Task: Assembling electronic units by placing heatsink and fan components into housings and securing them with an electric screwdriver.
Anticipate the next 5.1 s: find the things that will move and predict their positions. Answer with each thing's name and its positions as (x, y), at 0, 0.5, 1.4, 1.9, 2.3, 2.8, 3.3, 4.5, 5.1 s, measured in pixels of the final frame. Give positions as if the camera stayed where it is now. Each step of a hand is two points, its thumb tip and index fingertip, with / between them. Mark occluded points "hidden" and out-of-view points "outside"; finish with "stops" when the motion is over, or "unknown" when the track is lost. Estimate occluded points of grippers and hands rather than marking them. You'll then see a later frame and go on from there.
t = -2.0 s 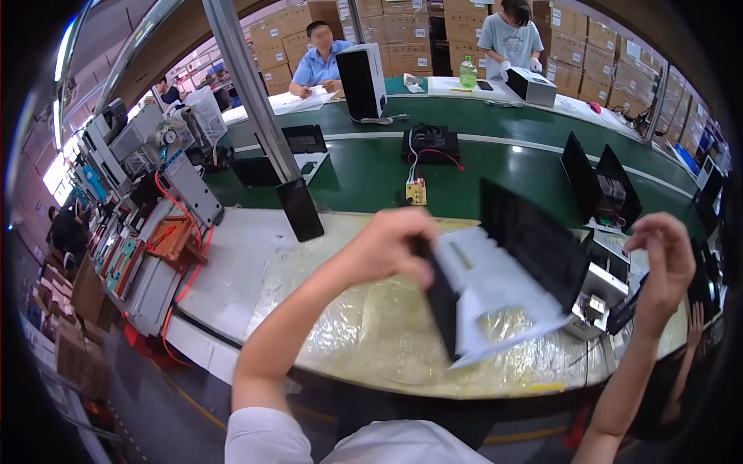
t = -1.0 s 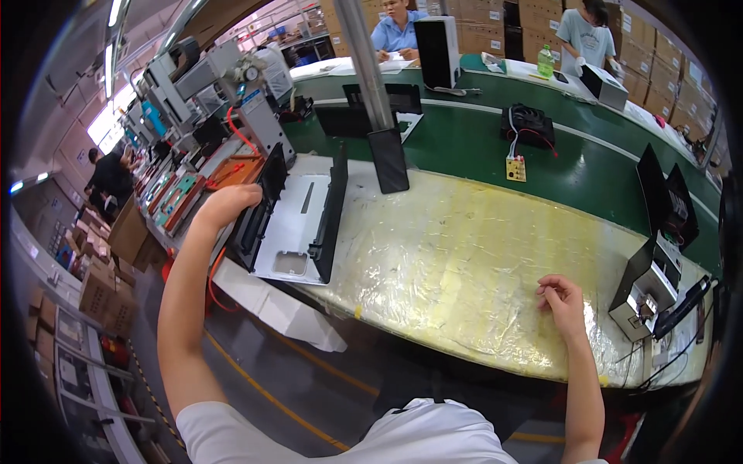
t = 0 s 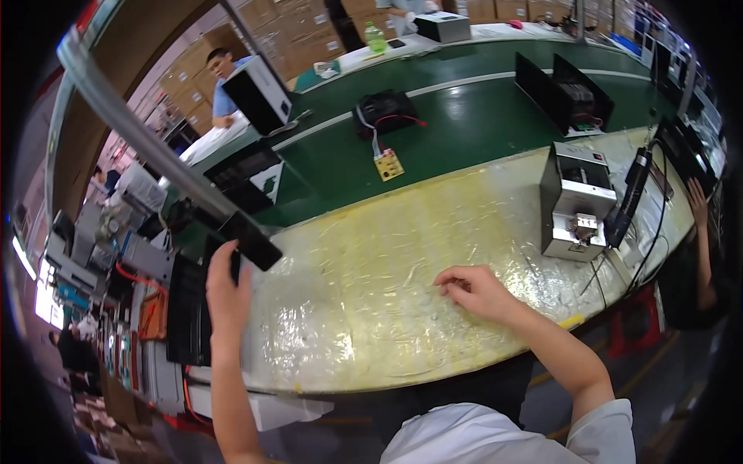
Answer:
heatsink and fan module with wired circuit board: (385, 113) (395, 99) (367, 91) (490, 160) (498, 161) (484, 152) (274, 230) (367, 236) (403, 246)
black and white U-shaped housing: (246, 180) (246, 180) (246, 180) (246, 180) (262, 177) (348, 226) (411, 261) stops
left hand: (249, 269)/(235, 243) (398, 112)/(374, 87) (306, 89)/(346, 97) (355, 145)/(345, 129) (287, 183)/(273, 175) (354, 296)/(347, 282) (436, 357)/(377, 373) (409, 315)/(401, 283) (413, 310)/(413, 281)
right hand: (451, 287)/(438, 284) (427, 296)/(416, 285) (477, 196)/(489, 152) (465, 221)/(516, 154) (472, 226)/(523, 160) (429, 293)/(471, 142) (350, 299)/(468, 22) (398, 246)/(354, 222) (606, 193)/(625, 170)

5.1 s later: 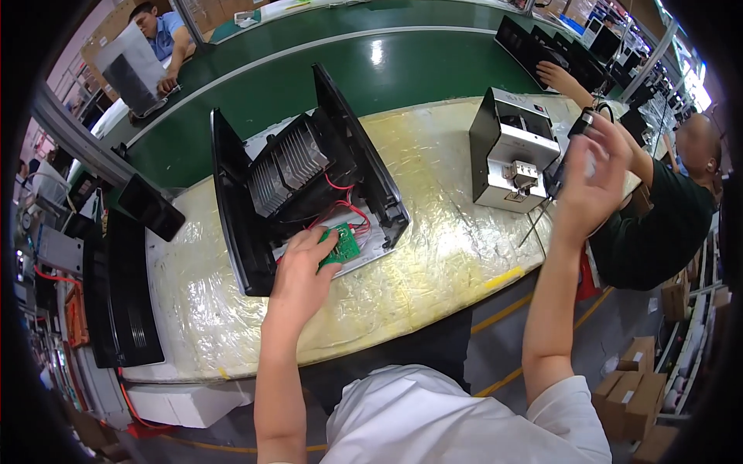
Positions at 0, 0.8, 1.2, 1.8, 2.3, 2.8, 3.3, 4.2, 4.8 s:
black electric screwdriver: (571, 145) (611, 170) (688, 215) (588, 95) (556, 239) (437, 152) (419, 136) (610, 120) (624, 233)
left hand: (336, 271)/(334, 236) (366, 289)/(362, 256) (371, 283)/(370, 252) (353, 284)/(354, 251) (368, 291)/(365, 260) (372, 292)/(371, 261) (370, 291)/(371, 259) (367, 274)/(365, 247) (372, 304)/(358, 278)
right hand: (569, 138)/(592, 118) (606, 176)/(607, 163) (678, 191)/(663, 202) (546, 105)/(566, 62) (431, 219)/(444, 236) (341, 201)/(356, 203) (341, 195)/(371, 129) (569, 116)/(602, 83) (606, 194)/(574, 213)

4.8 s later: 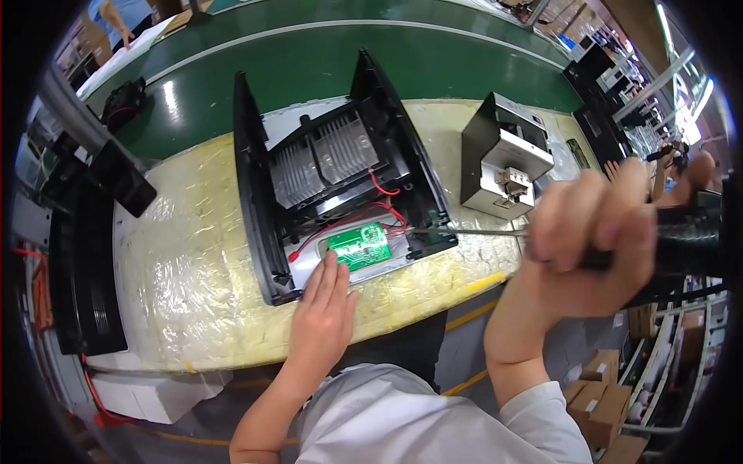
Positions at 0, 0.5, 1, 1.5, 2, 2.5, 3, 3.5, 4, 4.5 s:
black electric screwdriver: (662, 241) (466, 124) (462, 129) (426, 112) (653, 166) (603, 115) (626, 268) (513, 190) (510, 169) (602, 208)
left hand: (354, 298)/(341, 269) (357, 298)/(348, 269) (358, 300)/(346, 272) (358, 299)/(346, 270) (349, 287)/(340, 256) (347, 293)/(341, 260) (355, 299)/(350, 271) (360, 300)/(356, 272) (363, 291)/(362, 266) (336, 241)/(356, 165)
right hand: (642, 205)/(611, 219) (339, 173)/(397, 85) (331, 178)/(382, 94) (315, 179)/(354, 104) (606, 139)/(594, 130) (564, 116)/(593, 87) (555, 269)/(534, 264) (377, 227)/(423, 151) (390, 217)/(444, 133) (589, 190)/(591, 182)

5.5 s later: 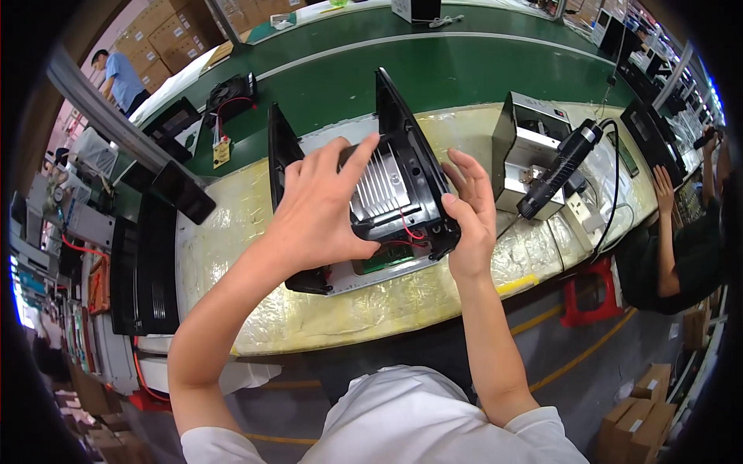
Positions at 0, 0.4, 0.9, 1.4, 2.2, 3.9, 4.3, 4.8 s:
heatsink and fan module with wired circuit board: (374, 191) (373, 200) (361, 154) (451, 56) stops
black and white U-shaped housing: (362, 191) (354, 194) (361, 154) (448, 63) stops
left hand: (362, 239)/(371, 137) (357, 248)/(368, 163) (295, 164)/(289, 133) (305, 162)/(299, 149) (334, 179)/(322, 165) (350, 176)/(341, 163) stops
right hand: (448, 199)/(455, 151) (433, 203)/(430, 162) (436, 139)/(431, 116) (498, 167)/(501, 210) outside unknown

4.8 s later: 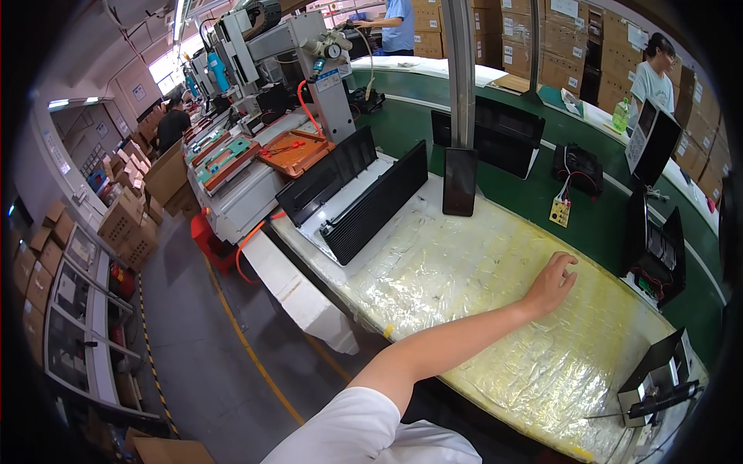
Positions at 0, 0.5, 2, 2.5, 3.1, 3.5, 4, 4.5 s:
left hand: (572, 276)/(572, 262) (575, 282)/(576, 268) (564, 289)/(562, 286) stops

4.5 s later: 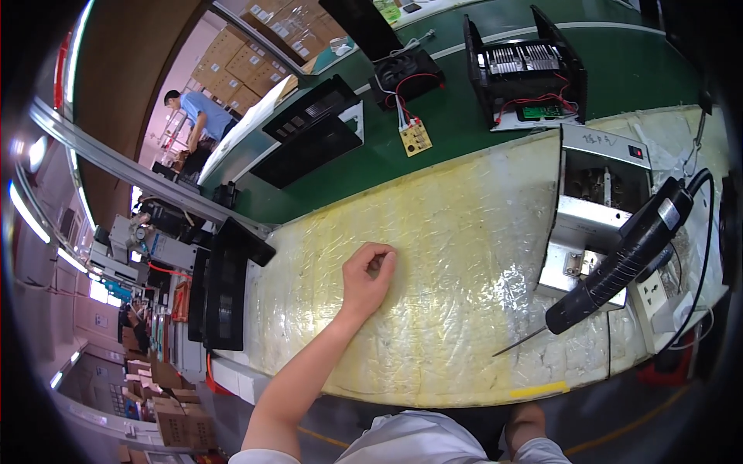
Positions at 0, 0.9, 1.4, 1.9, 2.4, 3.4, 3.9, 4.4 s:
heatsink and fan module with wired circuit board: (525, 64) (540, 66) (569, 47) (569, 47) (569, 47) hidden hidden hidden
black and white U-shaped housing: (526, 74) (540, 72) (545, 48) (545, 48) (545, 48) (545, 48) (545, 48) hidden
heatsink and fan module with wired circuit board: (407, 79) (407, 79) (407, 79) (437, 68) (380, 42) (387, 140) (178, 207) (194, 294)
black and white U-shaped housing: (310, 133) (310, 133) (310, 133) (310, 133) (310, 133) (345, 136) (237, 323) (237, 323)
left hand: (392, 257)/(391, 255) (520, 129)/(497, 98) (465, 77)/(450, 55) (452, 61)/(409, 57) (326, 49)/(366, 43) (376, 141)/(366, 134) (290, 342)/(263, 336) (352, 384)/(308, 372)
right hand: (473, 370)/(470, 368) (533, 403)/(533, 398) (530, 399)/(519, 395) (515, 367)/(507, 363) (522, 367)/(512, 363) (427, 240)/(540, 54) (272, 249)/(133, 164) (299, 338)/(138, 250)

